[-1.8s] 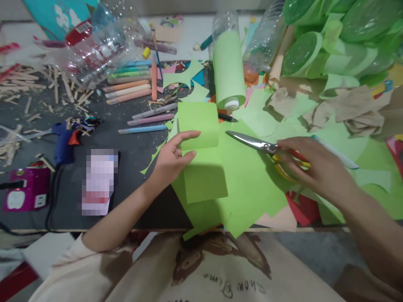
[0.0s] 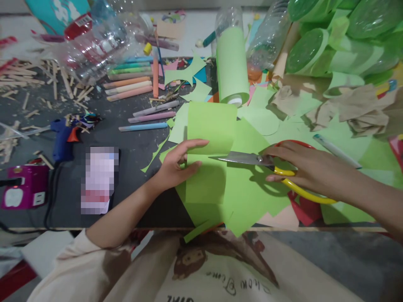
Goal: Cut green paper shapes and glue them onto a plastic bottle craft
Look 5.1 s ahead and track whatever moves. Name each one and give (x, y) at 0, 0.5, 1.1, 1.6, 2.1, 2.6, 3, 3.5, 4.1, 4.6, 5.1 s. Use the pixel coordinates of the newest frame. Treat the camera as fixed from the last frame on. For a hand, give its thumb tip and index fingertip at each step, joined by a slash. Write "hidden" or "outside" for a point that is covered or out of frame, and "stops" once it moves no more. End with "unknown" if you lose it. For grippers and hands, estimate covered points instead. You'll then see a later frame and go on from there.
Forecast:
scissors with red and yellow handles: (263, 160) (260, 159) (260, 160) (254, 162) (253, 161) (248, 162) (247, 162) (244, 161) (262, 154) (293, 153) (299, 154)
green paper rectangle: (211, 133) (211, 131) (211, 131) (213, 134) (213, 133) (215, 134) (214, 133) (213, 134) (192, 121) (202, 135) (218, 163)
left hand: (203, 163)/(208, 145) (204, 162)/(207, 144) (203, 161)/(208, 143) (204, 164)/(211, 145) (203, 163)/(212, 144) (201, 164)/(213, 145) (202, 164)/(212, 144) (201, 165)/(213, 145) (201, 154)/(202, 136) (193, 147)/(200, 148) (220, 158)/(215, 144)
right hand: (266, 179)/(262, 160) (263, 177)/(259, 159) (262, 178)/(258, 160) (259, 180)/(252, 162) (261, 180)/(252, 163) (253, 181)/(246, 164) (255, 180)/(246, 165) (251, 178)/(242, 162) (261, 167)/(259, 154) (308, 160)/(296, 151) (219, 162)/(212, 149)

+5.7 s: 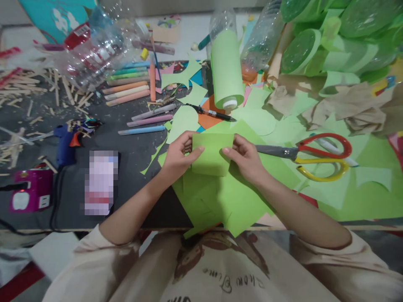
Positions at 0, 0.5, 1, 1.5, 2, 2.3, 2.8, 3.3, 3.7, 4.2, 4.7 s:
green paper rectangle: (212, 154) (213, 157) (212, 164) (211, 164) (214, 160) (213, 159) (213, 161) (210, 160) (211, 159) stops
left hand: (207, 147)/(200, 143) (209, 151)/(206, 147) (208, 150)/(210, 151) (208, 153)/(215, 155) (211, 154)/(215, 153) (213, 153)/(214, 152) (213, 153)/(214, 154) (208, 149)/(210, 148) (209, 148)/(209, 146) (207, 143)/(208, 144) (210, 152)/(213, 151)
right hand: (220, 148)/(223, 150) (219, 148)/(224, 147) (221, 149)/(215, 151) (215, 155)/(216, 154) (214, 157)/(216, 154) (215, 157)/(216, 155) (215, 156)/(218, 156) (218, 153)/(219, 152) (219, 150)/(221, 149) (224, 146)/(223, 147) (217, 154)/(218, 152)

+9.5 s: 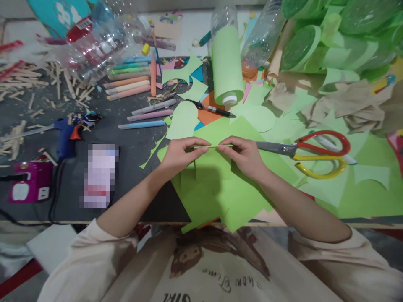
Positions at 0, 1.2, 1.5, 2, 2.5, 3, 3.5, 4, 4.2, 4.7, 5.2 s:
green paper rectangle: (213, 152) (212, 152) (212, 151) (211, 152) (211, 152) (211, 155) (212, 159) (212, 158) (212, 159) stops

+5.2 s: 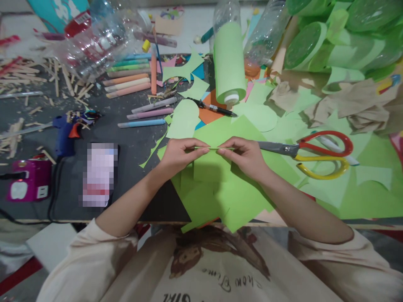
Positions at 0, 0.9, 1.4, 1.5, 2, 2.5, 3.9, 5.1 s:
green paper rectangle: (212, 162) (214, 158) (216, 160) (216, 159) (214, 161) (216, 162) (213, 153) (214, 157)
left hand: (211, 149)/(208, 151) (210, 147)/(209, 147) (210, 146)/(209, 142) (210, 145)/(209, 141) (210, 145)/(209, 141) (212, 148)/(211, 144) (209, 147)/(208, 149) (211, 147)/(205, 149)
right hand: (214, 150)/(218, 155) (216, 148)/(219, 150) (218, 146)/(214, 143) (218, 147)/(214, 142) (220, 147)/(216, 141) (218, 149)/(217, 145) (216, 147)/(213, 148) (217, 144)/(220, 152)

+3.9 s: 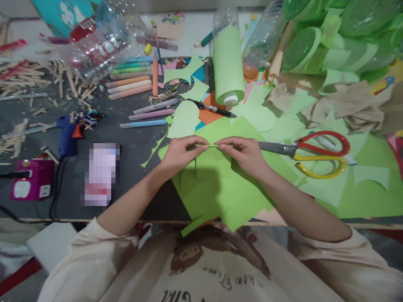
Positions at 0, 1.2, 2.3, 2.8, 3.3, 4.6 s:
green paper rectangle: (213, 153) (214, 156) (213, 157) (212, 155) (212, 158) (214, 163)
left hand: (209, 147)/(208, 149) (211, 146)/(205, 149) (212, 151)/(211, 157) stops
right hand: (216, 147)/(213, 148) (217, 143)/(220, 152) (214, 150)/(217, 157) (213, 150)/(214, 154) (211, 152)/(213, 158) (214, 151)/(218, 160)

